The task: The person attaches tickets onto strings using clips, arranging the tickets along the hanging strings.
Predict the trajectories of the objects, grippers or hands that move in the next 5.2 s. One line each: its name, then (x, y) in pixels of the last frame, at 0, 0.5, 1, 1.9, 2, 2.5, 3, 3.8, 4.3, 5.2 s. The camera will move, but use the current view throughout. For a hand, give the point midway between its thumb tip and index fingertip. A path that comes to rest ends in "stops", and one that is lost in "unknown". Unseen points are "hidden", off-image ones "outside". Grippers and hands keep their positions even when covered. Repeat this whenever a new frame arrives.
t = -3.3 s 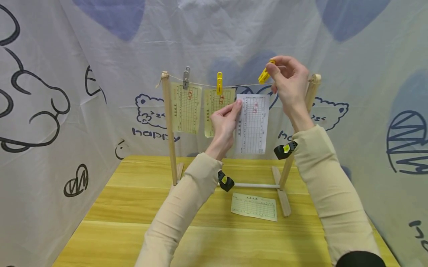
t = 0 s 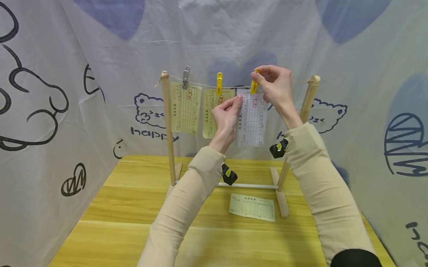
pale yellow-green paper ticket: (252, 208) (252, 208) (252, 208) (252, 208) (252, 208) (252, 208) (252, 208) (252, 209) (240, 213) (217, 211)
left hand: (238, 97) (238, 97) (239, 100) (238, 100) (237, 103) (229, 139) (231, 180) (244, 196) (231, 200) (223, 191)
right hand: (248, 77) (248, 77) (250, 77) (251, 78) (252, 78) (280, 111) (291, 179) (288, 193) stops

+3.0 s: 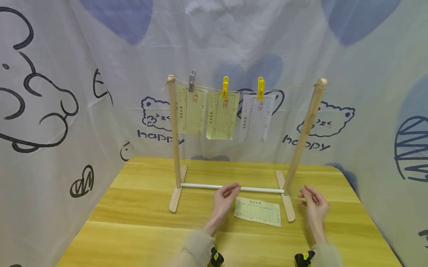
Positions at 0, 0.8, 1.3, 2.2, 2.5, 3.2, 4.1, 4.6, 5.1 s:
pale yellow-green paper ticket: (257, 211) (258, 212) (245, 216) (222, 214) (222, 214) (216, 219) (212, 219) stops
left hand: (237, 183) (249, 199) (236, 203) (229, 193) (232, 197) (229, 204) (225, 208) (224, 207) (222, 204)
right hand: (298, 183) (294, 196) stops

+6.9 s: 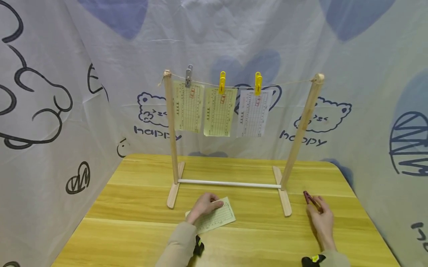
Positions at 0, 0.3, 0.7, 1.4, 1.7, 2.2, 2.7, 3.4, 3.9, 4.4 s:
pale yellow-green paper ticket: (211, 215) (211, 215) (212, 215) (211, 215) (211, 215) (212, 215) (212, 215) (213, 215) (217, 214) (223, 210)
purple clip: (310, 199) (306, 199) (300, 200) (299, 202) (299, 202) (300, 199) (305, 203) (309, 198) (312, 193) (312, 187)
left hand: (220, 200) (220, 201) (220, 200) (220, 201) (220, 201) (220, 201) (220, 201) (220, 199) (223, 196) (225, 187)
right hand: (305, 197) (300, 197) (297, 199) (296, 201) (296, 200) (298, 197) (306, 194) (309, 191) (313, 187) (314, 182)

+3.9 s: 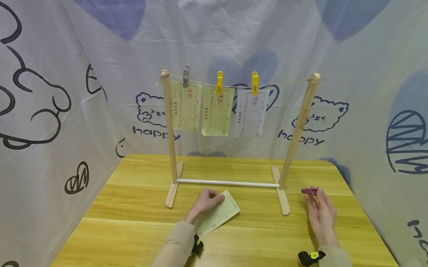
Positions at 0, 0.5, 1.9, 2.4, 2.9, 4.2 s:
pale yellow-green paper ticket: (215, 213) (221, 209) (246, 183) (254, 172) (262, 161) (276, 139)
purple clip: (310, 191) (310, 186) (311, 160) (310, 143) (310, 130) (316, 95)
left hand: (221, 195) (224, 186) (237, 162) (244, 154) (250, 144) (255, 126)
right hand: (310, 185) (312, 181) (313, 155) (313, 138) (314, 125) (321, 89)

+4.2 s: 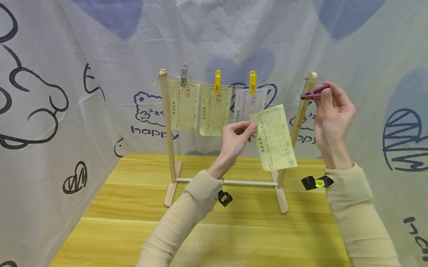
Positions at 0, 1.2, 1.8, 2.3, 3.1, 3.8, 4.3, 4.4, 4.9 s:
pale yellow-green paper ticket: (274, 138) (277, 121) (279, 118) (282, 116) (283, 116) (282, 115) (283, 115) (283, 115) hidden
purple clip: (314, 93) (307, 71) (301, 68) (298, 69) (293, 74) (290, 79) (289, 80) (289, 80) hidden
left hand: (253, 125) (260, 108) (264, 104) (267, 101) stops
right hand: (318, 88) (308, 64) (301, 60) (297, 61) (289, 65) (284, 71) stops

